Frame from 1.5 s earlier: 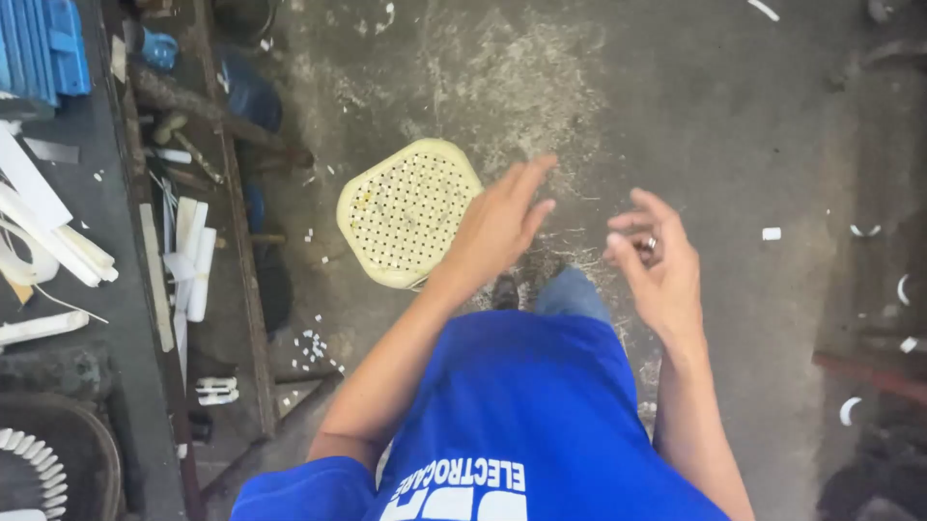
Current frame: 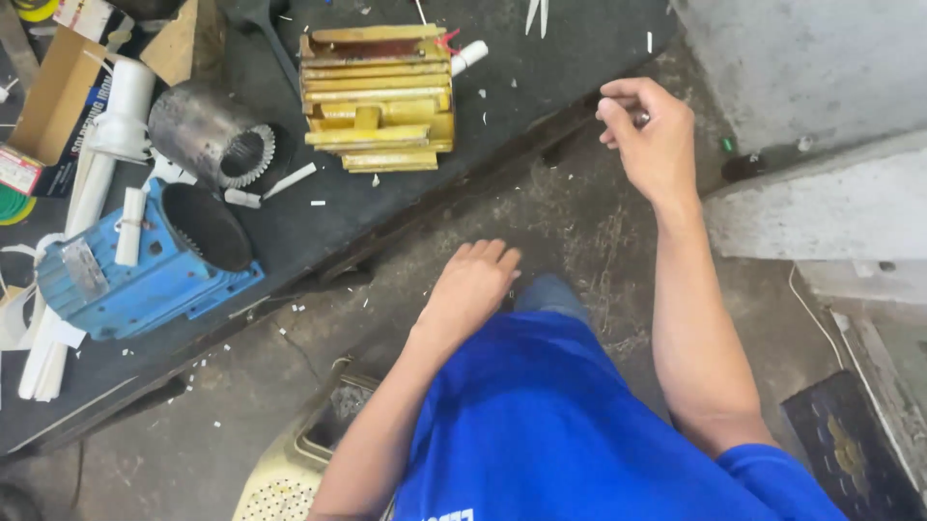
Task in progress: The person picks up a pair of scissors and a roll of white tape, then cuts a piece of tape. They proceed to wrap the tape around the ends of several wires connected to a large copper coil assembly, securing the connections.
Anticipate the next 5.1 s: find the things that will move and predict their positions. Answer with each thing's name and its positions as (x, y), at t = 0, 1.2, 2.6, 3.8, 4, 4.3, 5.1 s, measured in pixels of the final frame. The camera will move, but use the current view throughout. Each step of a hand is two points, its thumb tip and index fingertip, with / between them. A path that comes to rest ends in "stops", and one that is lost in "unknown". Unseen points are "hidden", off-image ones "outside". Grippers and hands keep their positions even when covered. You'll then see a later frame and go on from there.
orange and black scissors: (537, 12) outside outside outside outside outside outside
left hand: (514, 277)/(507, 270) (583, 67)/(568, 56) outside outside outside outside outside
right hand: (608, 104)/(600, 96) (616, 15)/outside outside outside outside outside outside

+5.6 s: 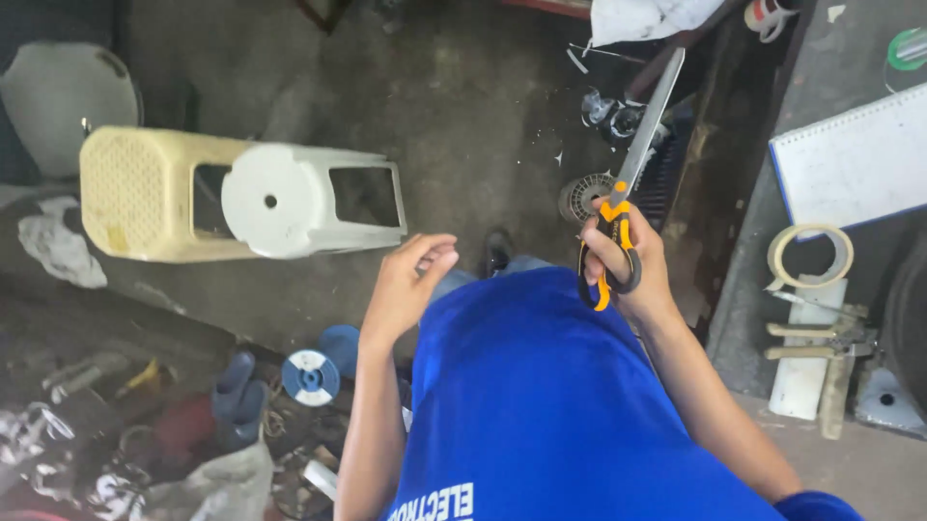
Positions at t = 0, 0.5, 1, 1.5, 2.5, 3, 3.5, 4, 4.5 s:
orange and black scissors: (621, 188) (641, 78) (636, 147) (625, 247) (806, 126) outside outside outside outside
roll of white masking tape: (810, 256) (810, 256) (810, 256) (807, 246) (748, 46) outside outside outside outside
left hand: (457, 255)/(458, 240) outside outside (769, 249)/(781, 263) (715, 78)/(723, 75) outside outside outside outside
right hand: (586, 232)/(593, 206) (582, 95)/(615, 88) (581, 117)/(618, 144) (583, 216)/(611, 237) (724, 105)/(776, 119) outside outside outside outside

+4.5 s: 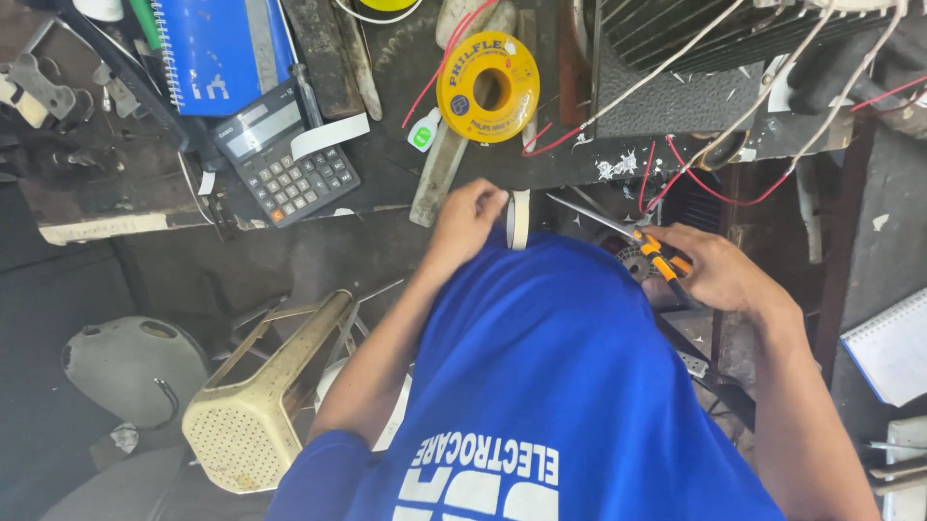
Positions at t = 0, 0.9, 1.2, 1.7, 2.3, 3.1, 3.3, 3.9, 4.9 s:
orange and black scissors: (637, 237) (599, 207) (597, 203) (633, 208) (629, 222) (630, 227) (632, 231) (646, 227) (626, 216)
left hand: (504, 195)/(503, 201) (520, 185)/(518, 191) (519, 186)/(517, 192) (498, 172)/(500, 176) (483, 217)/(470, 215) (521, 208)/(517, 206) (521, 203)/(518, 204) (482, 202)/(503, 199) (498, 191)/(506, 198)
right hand: (644, 286)/(636, 232) (683, 218)/(606, 197) (632, 227)/(601, 195) (648, 258)/(641, 201) (633, 277)/(631, 223) (636, 281)/(634, 226) (634, 283)/(634, 228) (658, 278)/(651, 224) (655, 261)/(638, 209)

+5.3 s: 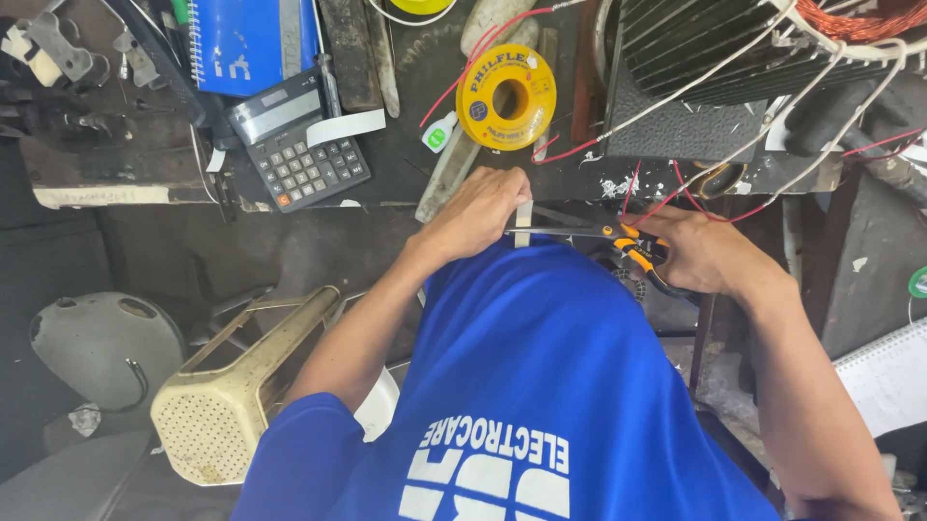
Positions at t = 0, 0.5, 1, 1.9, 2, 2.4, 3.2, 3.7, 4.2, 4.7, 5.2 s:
orange and black scissors: (607, 232) (594, 227) (589, 225) (578, 174) (581, 172) (582, 171) (588, 182) stops
cut piece of white tape: hidden hidden (523, 208) (565, 202) (571, 192) (538, 132) (595, 194) (608, 188) (603, 172) (599, 165) (603, 172)
left hand: (517, 194)/(516, 209) (522, 194)/(515, 207) (520, 193)/(514, 205) (560, 187)/(558, 185) (564, 177)/(562, 175) (527, 143)/(521, 117) (558, 198)/(584, 187) (580, 153)/(593, 115) (583, 160)/(600, 146) stops
right hand: (677, 268)/(621, 221) (661, 262)/(610, 211) (661, 257)/(606, 210) (606, 209)/(600, 162) (603, 206)/(599, 161) (609, 198)/(613, 186) (597, 201)/(609, 164) (614, 184)/(619, 161) (605, 155)/(637, 145) (600, 152)/(633, 143) (598, 150)/(635, 145)

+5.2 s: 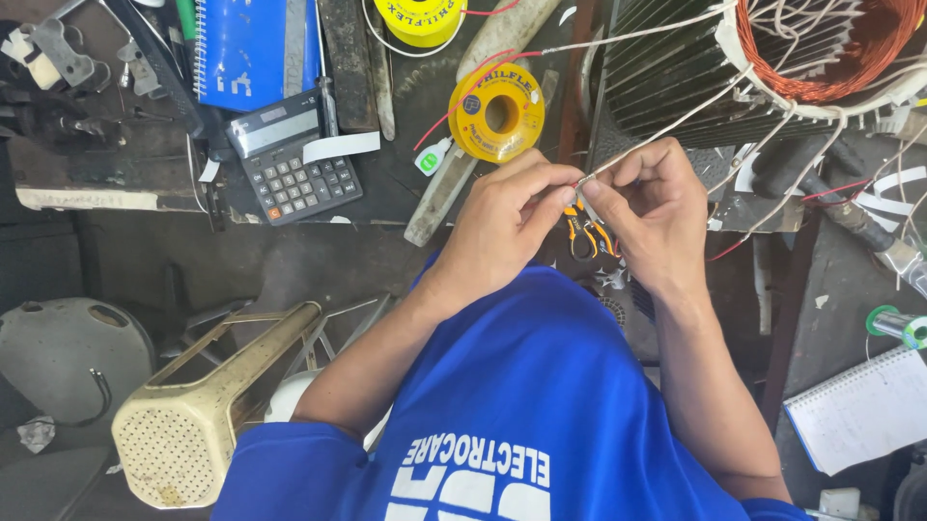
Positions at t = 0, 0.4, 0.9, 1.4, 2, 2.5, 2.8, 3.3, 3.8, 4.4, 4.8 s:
cut piece of white tape: (589, 203) (590, 202) (590, 200) (593, 202) (596, 197) (592, 195) (587, 187) (589, 181) (583, 173) (584, 174) (575, 168)
left hand: (571, 190)/(585, 179) (570, 190)/(585, 179) (570, 191)/(586, 176) (571, 193)/(585, 179) (573, 195)/(590, 180) (586, 177)/(590, 182) (581, 169)/(582, 178) (577, 168)/(571, 165) (578, 174)/(573, 152) (561, 155)/(567, 158) (562, 167)/(554, 194)
right hand: (586, 182)/(619, 180) (591, 187)/(627, 185) (587, 185)/(621, 180) (595, 181)/(629, 180) (596, 177)/(631, 174) (589, 173)/(627, 177) (596, 170)/(625, 169) (596, 164)/(594, 162) (586, 151)/(599, 152) (589, 150)/(597, 155) (622, 167)/(632, 134)

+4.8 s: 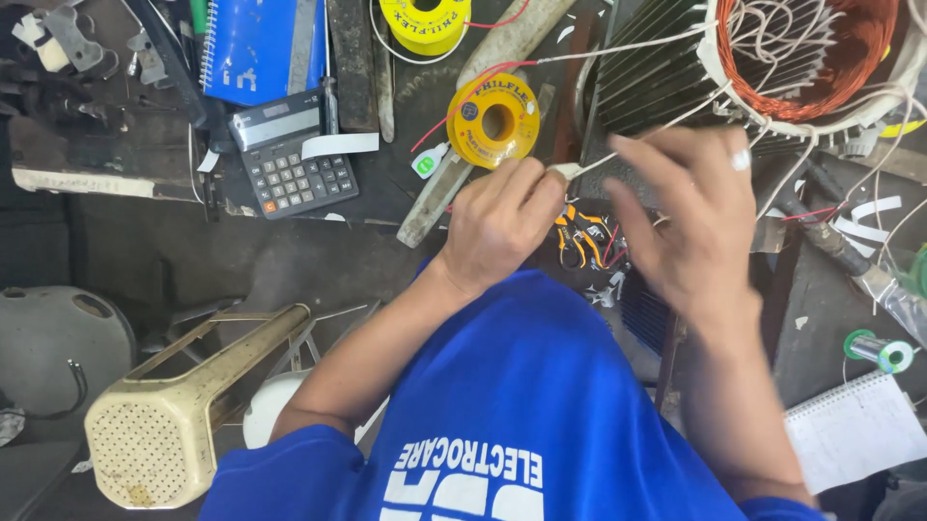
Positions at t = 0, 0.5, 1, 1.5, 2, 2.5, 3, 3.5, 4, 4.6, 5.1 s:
cut piece of white tape: (565, 172) (572, 185) (567, 178) (572, 183) (588, 190) (590, 195) (579, 189) stops
white-sleeved lead wire with red end: (574, 172) (580, 192) (578, 184) (576, 193) (587, 191) (594, 194) (580, 189) (583, 191) (584, 190) (580, 187) (586, 183)
left hand: (553, 170)/(544, 196) (575, 194)/(565, 202) (568, 197)/(563, 203) (566, 206)/(570, 204) (565, 199)/(577, 186) (586, 200)/(588, 193) (581, 194)/(577, 191) (579, 192)/(578, 193) (576, 190)/(576, 193) (575, 192)/(575, 183) (570, 198)/(583, 181)
right hand: (609, 173)/(619, 141) (581, 203)/(579, 196) (575, 189)/(560, 185) (581, 166)/(570, 113) (593, 190)/(611, 132) (597, 224)/(635, 186) (599, 184)/(592, 173) (603, 188)/(593, 178) (598, 181)/(605, 186) (602, 200)/(597, 196) (584, 199)/(578, 201)

